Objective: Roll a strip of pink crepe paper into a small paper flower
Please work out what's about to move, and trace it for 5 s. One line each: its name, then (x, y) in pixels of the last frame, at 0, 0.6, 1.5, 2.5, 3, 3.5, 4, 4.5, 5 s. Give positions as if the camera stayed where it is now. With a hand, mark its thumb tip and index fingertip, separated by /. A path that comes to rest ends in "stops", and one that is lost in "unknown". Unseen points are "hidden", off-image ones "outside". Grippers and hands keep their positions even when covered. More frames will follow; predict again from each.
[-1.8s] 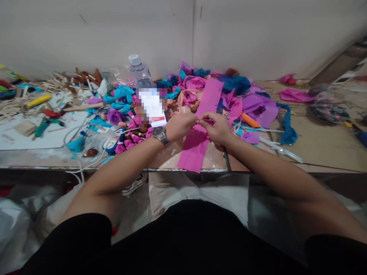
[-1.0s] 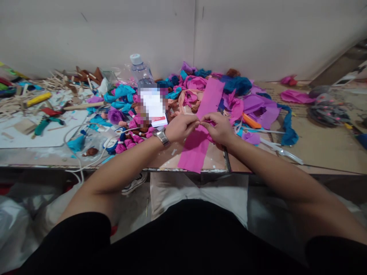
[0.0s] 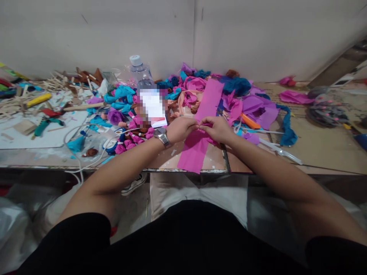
left hand: (198, 126)/(196, 131) (203, 121)/(198, 131) (201, 117)/(198, 128) (202, 122)/(198, 125) (201, 121)/(201, 121) (204, 121)/(201, 121) (202, 121)/(200, 122) (200, 121)/(203, 121) (202, 120)/(199, 121)
right hand: (198, 126)/(198, 127) (200, 124)/(200, 125) (201, 122)/(202, 124) (200, 123)/(201, 123) (200, 122)/(201, 123) (200, 120)/(202, 122) stops

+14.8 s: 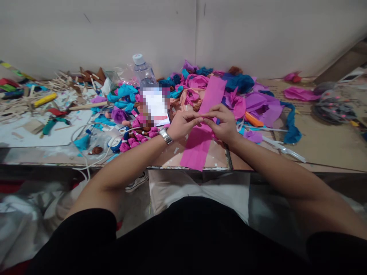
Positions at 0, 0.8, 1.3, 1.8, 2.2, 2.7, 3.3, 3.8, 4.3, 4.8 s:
right hand: (203, 120)/(201, 116) (203, 121)/(202, 118) (203, 122)/(204, 118) (202, 123)/(207, 120) (202, 125)/(208, 123) (200, 129)/(207, 124) (202, 123)/(204, 122) (202, 121)/(203, 119) (203, 120)/(204, 122) (203, 120)/(206, 122)

